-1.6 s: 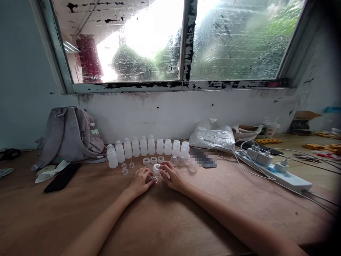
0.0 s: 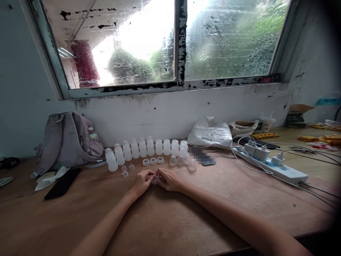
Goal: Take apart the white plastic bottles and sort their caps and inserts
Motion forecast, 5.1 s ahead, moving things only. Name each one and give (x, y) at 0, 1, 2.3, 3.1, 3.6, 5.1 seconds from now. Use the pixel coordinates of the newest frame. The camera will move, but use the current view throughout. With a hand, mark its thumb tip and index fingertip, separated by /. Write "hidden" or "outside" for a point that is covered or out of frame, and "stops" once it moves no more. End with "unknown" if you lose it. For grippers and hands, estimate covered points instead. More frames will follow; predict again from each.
white plastic bottle: (159, 147) (159, 147) (158, 146) (158, 158) (161, 172) (165, 173)
white screw ring: (156, 178) (158, 175) (148, 166) (147, 167) (149, 168) (153, 171)
clear silicone nipple: (155, 181) (158, 176) (149, 168) stops
left hand: (155, 175)/(156, 176) (156, 182)/(159, 171) (146, 167)/(148, 172) (143, 166)/(148, 171) (146, 167)/(148, 172) (149, 171)/(145, 165)
right hand: (158, 182)/(157, 177) (161, 175)/(159, 171) (153, 157)/(154, 147) (161, 151)/(161, 151) (160, 178)/(161, 163) (162, 178)/(161, 168)

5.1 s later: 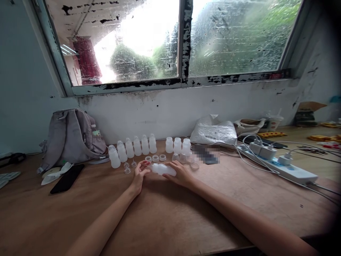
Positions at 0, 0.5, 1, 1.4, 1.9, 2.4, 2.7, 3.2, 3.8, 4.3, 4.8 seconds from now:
white plastic bottle: (168, 170) (167, 170) (162, 176) (162, 182) (158, 166) (161, 166) (163, 170) (162, 172) stops
white screw ring: (156, 169) (155, 167) (152, 173) (151, 174) (155, 156) (161, 157) (166, 160) (169, 164) stops
clear silicone nipple: (151, 167) (150, 167) (152, 161) (153, 157) (155, 152) (162, 152) (169, 156) (171, 160) stops
clear dome cap: (194, 164) (194, 164) (194, 164) (194, 164) (194, 164) (193, 157) (182, 148) (177, 157) (175, 159) (175, 160) (173, 162)
left hand: (151, 168)/(148, 162) (152, 166)/(150, 162) (151, 164)/(152, 163) (153, 166)/(153, 169) (164, 163)/(159, 159) (167, 167)/(162, 160) (169, 171)/(164, 161) (168, 170)/(167, 164) (169, 170)/(168, 164) (168, 169)/(169, 168) (168, 170)/(169, 168)
right hand: (165, 175)/(163, 165) (163, 174)/(163, 166) (159, 179)/(160, 173) (158, 182)/(159, 179) (171, 159)/(174, 162) (189, 157)/(192, 157) (188, 146)/(183, 144) (183, 155)/(177, 151) (179, 157)/(176, 155) (179, 158)/(174, 152) (176, 159)/(172, 156)

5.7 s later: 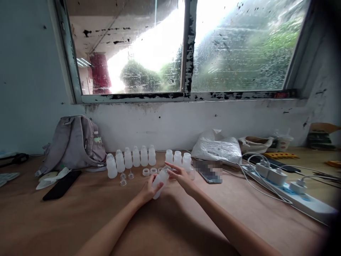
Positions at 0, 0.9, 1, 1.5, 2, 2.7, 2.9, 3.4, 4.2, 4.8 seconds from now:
white plastic bottle: (159, 186) (157, 181) (157, 180) (159, 157) stops
white screw ring: (164, 176) (157, 171) (157, 170) (160, 150) stops
clear silicone nipple: (166, 171) (157, 166) (157, 164) hidden hidden (160, 146) stops
clear dome cap: (166, 171) (156, 167) (156, 166) (160, 147) stops
clear silicone nipple: (124, 182) (124, 182) (124, 182) (124, 182) (124, 182) (124, 182) (124, 182) (124, 182) (123, 181) (154, 175)
left hand: (162, 182)/(161, 178) (159, 187)/(154, 183) (159, 189)/(154, 181) (157, 189)/(153, 179) (156, 188)/(153, 180) (155, 189)/(156, 182) (153, 188)/(155, 182) (152, 189)/(155, 182) (126, 182)/(121, 177) (155, 178)/(156, 175)
right hand: (168, 170)/(165, 163) (155, 171)/(154, 164) (155, 168)/(155, 163) (158, 148)/(159, 144) (158, 149)/(160, 144) (160, 187)/(157, 185) (161, 187)/(157, 185) (161, 184)/(157, 180) (163, 179)/(160, 172) (162, 174)/(159, 168)

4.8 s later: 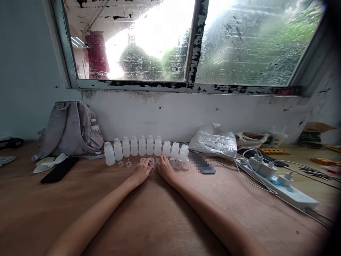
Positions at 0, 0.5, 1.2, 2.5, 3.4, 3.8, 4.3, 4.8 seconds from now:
white plastic bottle: (166, 149) (166, 149) (166, 149) (166, 149) (166, 151) (159, 158) (152, 161) (149, 161)
white screw ring: (158, 161) (151, 166) (150, 167) (153, 168) (146, 161) (145, 159) (143, 158) (142, 160)
clear silicone nipple: (151, 165) (148, 166) (149, 168) (153, 170) (146, 162) (144, 161) (141, 159) hidden
left hand: (153, 168)/(153, 164) (143, 165)/(145, 161) (149, 164)/(149, 166) (154, 166)/(152, 165) (143, 158)/(146, 163) (142, 157)/(145, 161) (140, 156)/(143, 160) (140, 156)/(140, 161)
right hand: (160, 164)/(157, 158) (152, 171)/(151, 164) (153, 172)/(151, 167) (157, 166)/(155, 163) (169, 148)/(168, 147) (158, 149)/(159, 145) (147, 165)/(150, 156) (148, 168)/(147, 155)

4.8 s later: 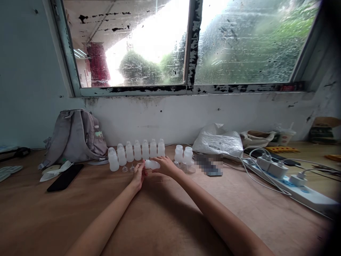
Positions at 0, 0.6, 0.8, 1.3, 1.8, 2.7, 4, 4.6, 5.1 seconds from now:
white plastic bottle: (153, 165) (155, 165) (155, 166) (154, 167) (160, 167) (146, 168) (149, 163) (156, 172) (158, 173)
white screw ring: (146, 164) (148, 165) (148, 165) (148, 166) (150, 159) (140, 164) (145, 154) (156, 163) (157, 163)
clear silicone nipple: hidden hidden hidden hidden (146, 156) hidden (145, 150) (156, 159) (157, 159)
clear dome cap: (176, 165) (176, 165) (176, 165) (176, 165) (176, 165) (176, 165) hidden (171, 161) (157, 155)
left hand: (144, 161)/(144, 166) (146, 162)/(144, 161) (147, 164)/(144, 161) (149, 161)/(149, 161) (151, 156)/(150, 156) (145, 156)/(144, 160) (150, 154)/(150, 154) (161, 177)/(158, 167) (162, 179)/(159, 174)
right hand: (152, 172)/(150, 159) (154, 172)/(152, 160) (155, 174)/(154, 161) (152, 173)/(153, 166) (154, 159)/(152, 166) (146, 178)/(147, 170) (157, 167)/(155, 162) (170, 159)/(171, 155) (155, 155)/(154, 151)

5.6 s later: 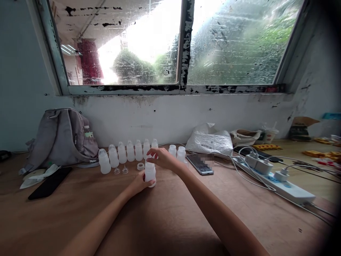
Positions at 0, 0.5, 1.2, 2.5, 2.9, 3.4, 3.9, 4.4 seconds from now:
white plastic bottle: (150, 175) (150, 176) (159, 153) stops
white screw ring: (150, 165) (150, 166) (160, 146) stops
clear silicone nipple: (150, 161) (149, 161) (161, 141) stops
clear dome cap: (150, 160) (149, 161) (160, 142) stops
white screw ring: hidden hidden (147, 166) (147, 166) (150, 160) (143, 176) stops
clear silicone nipple: (125, 170) (125, 170) hidden (126, 168) (142, 177) (142, 179) (144, 177) (143, 176)
left hand: (154, 182)/(153, 176) (154, 181)/(152, 176) (141, 169)/(141, 161) (128, 164)/(129, 165) (148, 179)/(148, 175) (142, 171)/(142, 169) (146, 176)/(145, 173) (143, 168)/(144, 170)
right hand: (147, 160)/(148, 157) (147, 163)/(149, 160) (157, 143)/(159, 140) (148, 168)/(148, 162) (152, 161)/(154, 155) (146, 182)/(143, 171) (148, 181)/(145, 173) (146, 177)/(142, 169)

